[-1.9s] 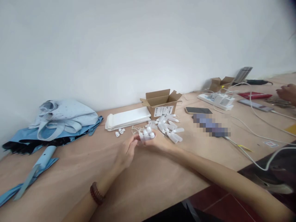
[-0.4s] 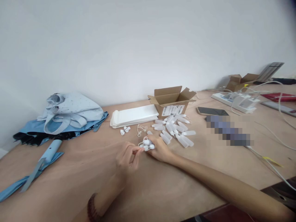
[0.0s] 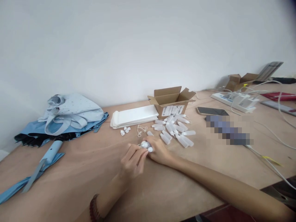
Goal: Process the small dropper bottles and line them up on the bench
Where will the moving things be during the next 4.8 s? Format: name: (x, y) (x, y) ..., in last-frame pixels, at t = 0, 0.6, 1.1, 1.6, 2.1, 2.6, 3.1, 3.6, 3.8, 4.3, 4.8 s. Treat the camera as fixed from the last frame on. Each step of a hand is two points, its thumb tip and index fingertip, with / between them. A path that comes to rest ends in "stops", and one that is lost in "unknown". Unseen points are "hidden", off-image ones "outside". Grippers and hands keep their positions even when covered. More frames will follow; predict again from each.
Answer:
left hand: (145, 153)/(149, 152) (140, 145)/(142, 148) (143, 147)/(142, 152) (144, 147)/(141, 153) (142, 147)/(140, 153) (139, 146)/(141, 149) (138, 145)/(139, 149) (134, 143)/(136, 140) (140, 150)/(142, 144) (140, 150)/(137, 154) (140, 151)/(140, 151)
right hand: (148, 150)/(142, 144) (147, 149)/(142, 141) (146, 151)/(144, 145) (146, 151)/(143, 143) (146, 151)/(146, 149) (147, 150)/(145, 148) (146, 152)/(142, 146) (145, 151)/(146, 143) (146, 153)/(147, 146) (146, 155)/(146, 148) (145, 156)/(146, 148)

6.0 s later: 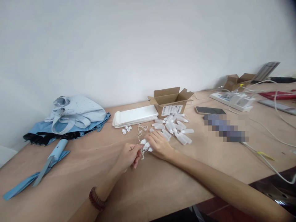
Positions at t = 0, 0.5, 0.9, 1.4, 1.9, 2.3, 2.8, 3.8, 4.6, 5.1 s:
bunch of small dropper bottles: (148, 146) (150, 144) (151, 143) (150, 141) (149, 147) (148, 150) (147, 150) (145, 151) stops
handful of white bottle caps: hidden hidden (131, 147) (127, 145) (123, 142) (132, 150) (131, 150) hidden hidden hidden
left hand: (142, 143)/(139, 156) (135, 140)/(135, 139) (141, 144)/(138, 152) (141, 147)/(139, 154) (134, 140)/(135, 137) (143, 152)/(144, 147) (140, 148)/(143, 147) (141, 146)/(137, 152) (139, 144)/(136, 155) (139, 144)/(135, 156)
right hand: (151, 143)/(145, 140) (151, 148)/(145, 143) (150, 148)/(147, 144) (149, 148)/(147, 143) (147, 155)/(144, 147) (148, 157)/(143, 149) (148, 156)/(142, 146) stops

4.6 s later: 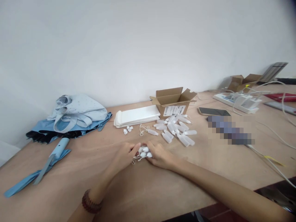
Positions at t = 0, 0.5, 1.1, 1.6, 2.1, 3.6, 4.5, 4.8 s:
bunch of small dropper bottles: (146, 152) (145, 152) (147, 149) (149, 147) (148, 146) (146, 150) (148, 144) (148, 145)
handful of white bottle caps: hidden hidden (127, 146) (125, 136) (124, 153) hidden (124, 150) (126, 151)
left hand: (140, 145)/(136, 156) (139, 145)/(135, 157) (131, 137)/(134, 141) (127, 134)/(129, 133) (133, 138)/(132, 144) (142, 145)/(140, 152) (131, 137)/(133, 145) (140, 145)/(139, 151)
right hand: (149, 156)/(142, 146) (149, 156)/(142, 147) (149, 155)/(143, 144) (150, 152)/(146, 141) (150, 151)/(147, 141) (149, 152)/(146, 147) (150, 149)/(150, 144) (150, 148)/(150, 143)

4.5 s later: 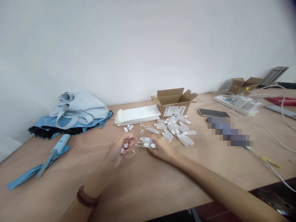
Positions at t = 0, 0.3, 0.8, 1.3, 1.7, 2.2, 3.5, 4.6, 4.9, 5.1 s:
handful of white bottle caps: (125, 147) (127, 148) hidden hidden hidden hidden (139, 153) hidden hidden hidden
left hand: (132, 135)/(134, 143) (141, 142)/(140, 149) (146, 149)/(145, 147) (144, 149)/(142, 151) (145, 148)/(143, 149) (145, 147)/(145, 148) (143, 154)/(144, 151) (148, 150)/(149, 149) (149, 152)/(150, 148) (148, 153)/(148, 150)

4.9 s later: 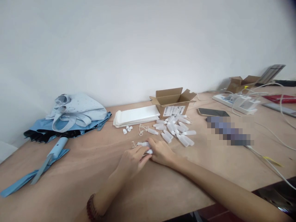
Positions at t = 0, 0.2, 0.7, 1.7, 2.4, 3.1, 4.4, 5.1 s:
bunch of small dropper bottles: (147, 147) (146, 148) (148, 148) (151, 143) (151, 142) (152, 141) (153, 140) (155, 138)
handful of white bottle caps: hidden hidden hidden (137, 152) (122, 131) (125, 130) stops
short cream string: hidden hidden hidden hidden (129, 157) (129, 157) (129, 157) (144, 153)
left hand: (149, 154)/(149, 150) (147, 155)/(148, 152) (147, 150)/(145, 162) (140, 141)/(140, 152) (113, 126)/(115, 125) (129, 138)/(121, 128) (128, 140)/(127, 136) (146, 131)/(153, 144)
right hand: (150, 152)/(148, 145) (151, 153)/(147, 144) (152, 150)/(150, 144) (156, 146)/(153, 140) (158, 145)/(154, 138) (158, 145)/(154, 138) (158, 143)/(156, 138) (159, 136)/(151, 131)

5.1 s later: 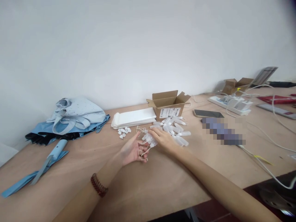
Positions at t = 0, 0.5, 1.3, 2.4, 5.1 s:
bunch of small dropper bottles: (151, 139) (153, 136) (152, 138) (161, 125) hidden
short cream string: (140, 154) (139, 168) (140, 159) hidden hidden
left hand: (142, 132)/(148, 145) (152, 139)/(145, 151) (146, 135)/(148, 145) (142, 122)/(142, 125) unknown
right hand: (155, 137)/(147, 132) (154, 134)/(149, 130) (155, 137)/(148, 133) (167, 127)/(162, 120) unknown

